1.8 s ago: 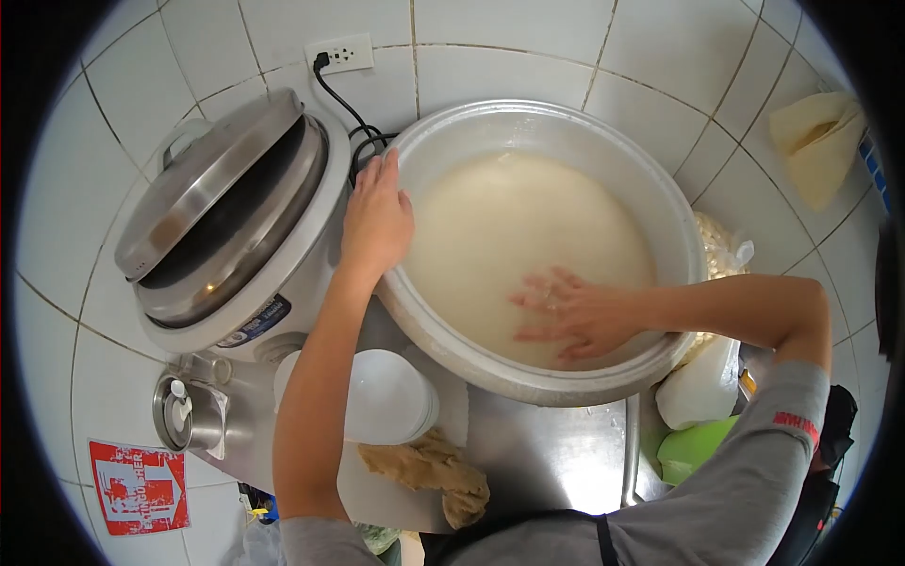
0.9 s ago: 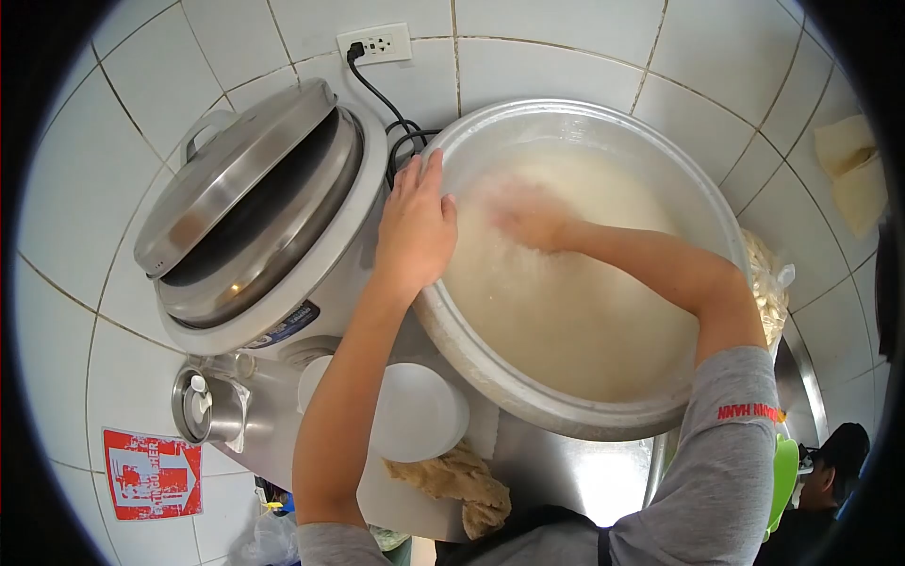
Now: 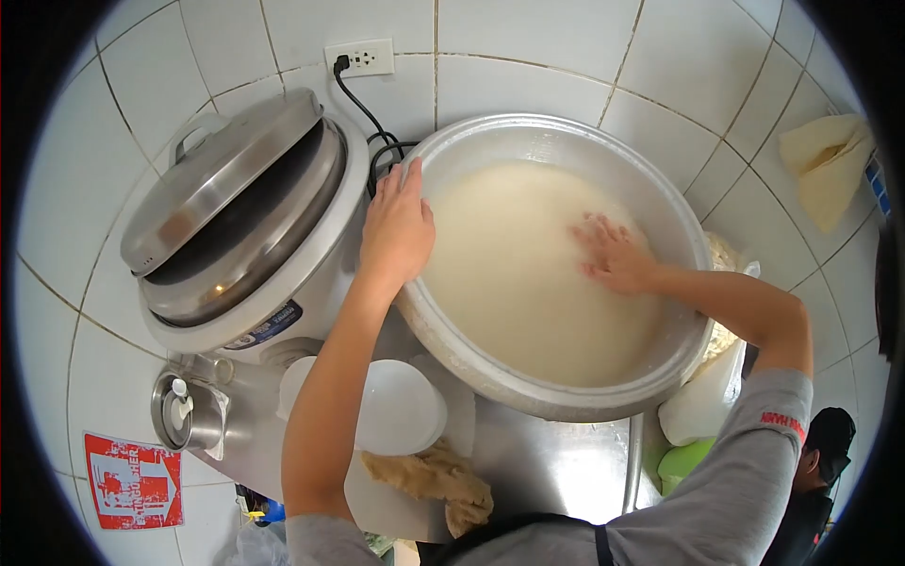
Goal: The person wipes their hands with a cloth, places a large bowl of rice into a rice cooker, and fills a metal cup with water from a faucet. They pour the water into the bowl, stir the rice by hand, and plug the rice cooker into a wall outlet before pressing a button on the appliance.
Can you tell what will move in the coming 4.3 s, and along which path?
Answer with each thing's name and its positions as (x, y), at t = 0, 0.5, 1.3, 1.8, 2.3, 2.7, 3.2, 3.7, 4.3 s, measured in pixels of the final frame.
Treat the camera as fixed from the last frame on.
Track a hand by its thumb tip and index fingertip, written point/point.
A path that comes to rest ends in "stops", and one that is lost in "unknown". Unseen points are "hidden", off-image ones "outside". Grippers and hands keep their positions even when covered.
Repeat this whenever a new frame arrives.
right hand: (582, 264)/(580, 226) (475, 280)/(470, 249) (513, 300)/(487, 260) (562, 399)/(520, 385) (554, 337)/(528, 314) (507, 232)/(496, 209) (557, 231)/(557, 207) (569, 265)/(585, 233) (460, 324)/(443, 285)

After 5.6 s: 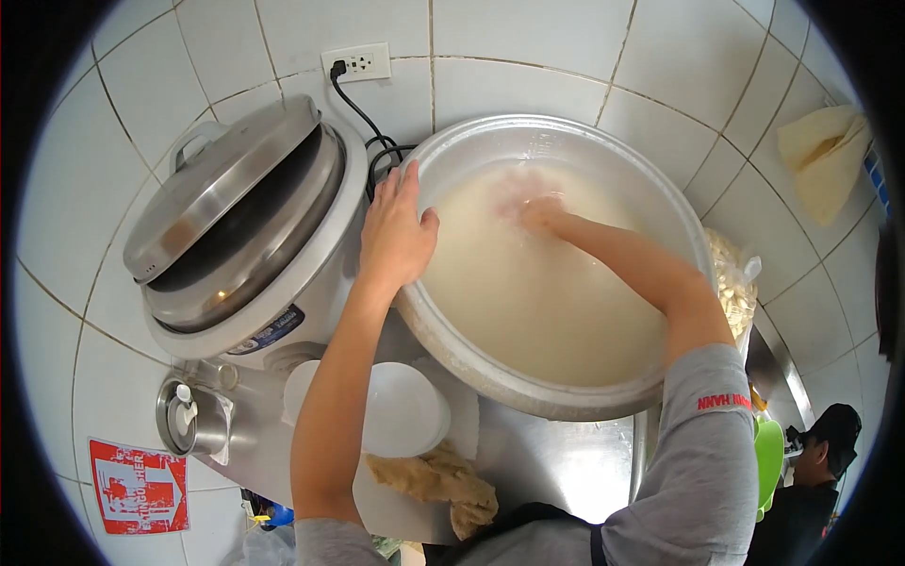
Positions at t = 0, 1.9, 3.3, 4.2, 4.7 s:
right hand: (504, 219)/(498, 200) (556, 236)/(567, 237) (572, 352)/(561, 342) (506, 200)/(505, 193) (535, 190)/(526, 180)

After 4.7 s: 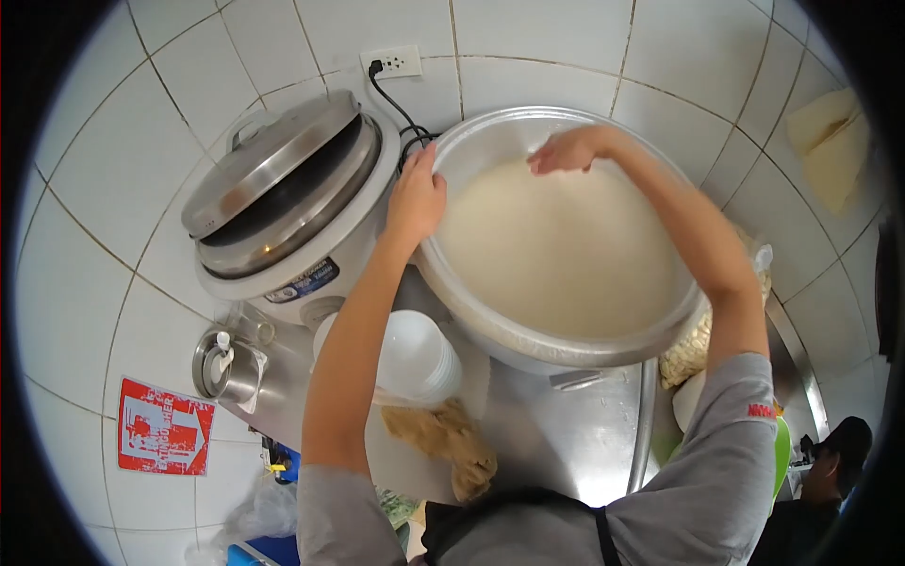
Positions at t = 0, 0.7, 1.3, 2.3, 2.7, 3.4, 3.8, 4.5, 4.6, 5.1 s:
black power cord with plug: hidden hidden hidden hidden hidden hidden (633, 132) (533, 76) (527, 66) (580, 4)
left hand: (435, 170)/(430, 141) (310, 317)/(288, 258) (384, 455)/(367, 419) (449, 97)/(439, 89) (508, 102)/(485, 114) (518, 84)/(484, 115) (500, 91)/(479, 118) (498, 22)/(495, 31) outside/(513, 3) outside
right hand: (537, 168)/(534, 161) (561, 257)/(550, 237) (457, 462)/(458, 452) (664, 168)/(658, 166) (645, 157)/(637, 154) (625, 144)/(617, 137) (635, 139)/(631, 126) (641, 121)/(644, 124) (628, 103)/(635, 102) (603, 76)/(578, 57)

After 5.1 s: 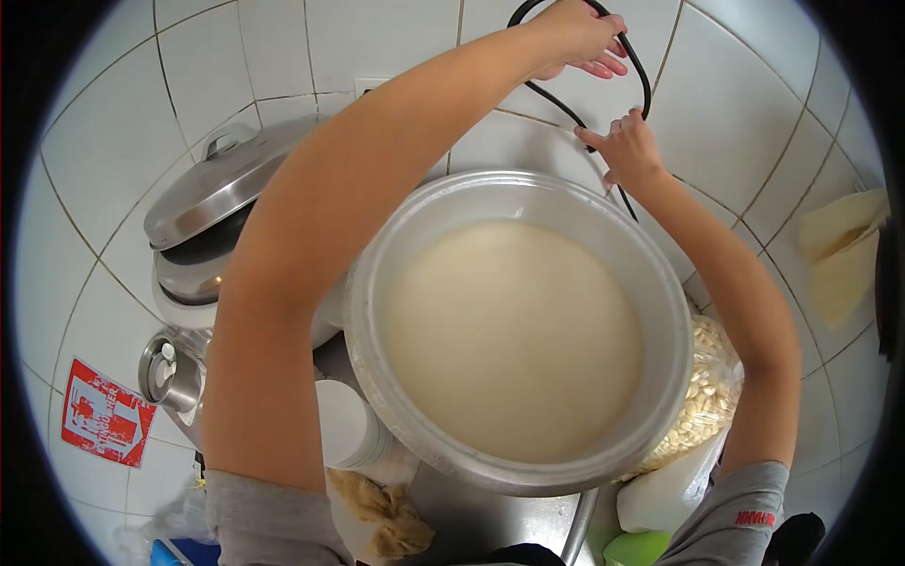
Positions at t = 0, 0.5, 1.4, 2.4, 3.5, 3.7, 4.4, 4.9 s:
black power cord with plug: (601, 64) (670, 90) (526, 75) (404, 178) (390, 187) stops
left hand: (625, 25)/(620, 46) (545, 92)/(539, 114) outside (378, 103)/(376, 101) (310, 96)/(313, 68) (219, 317)/(242, 298) (324, 321)/(329, 321) (340, 284)/(350, 299)
right hand: (609, 153)/(584, 126) (608, 117)/(601, 89) (519, 127)/(503, 127) (487, 137)/(481, 128) (543, 511)/(554, 491) (524, 487)/(535, 466) (541, 478)/(550, 458) (589, 446)/(573, 427)

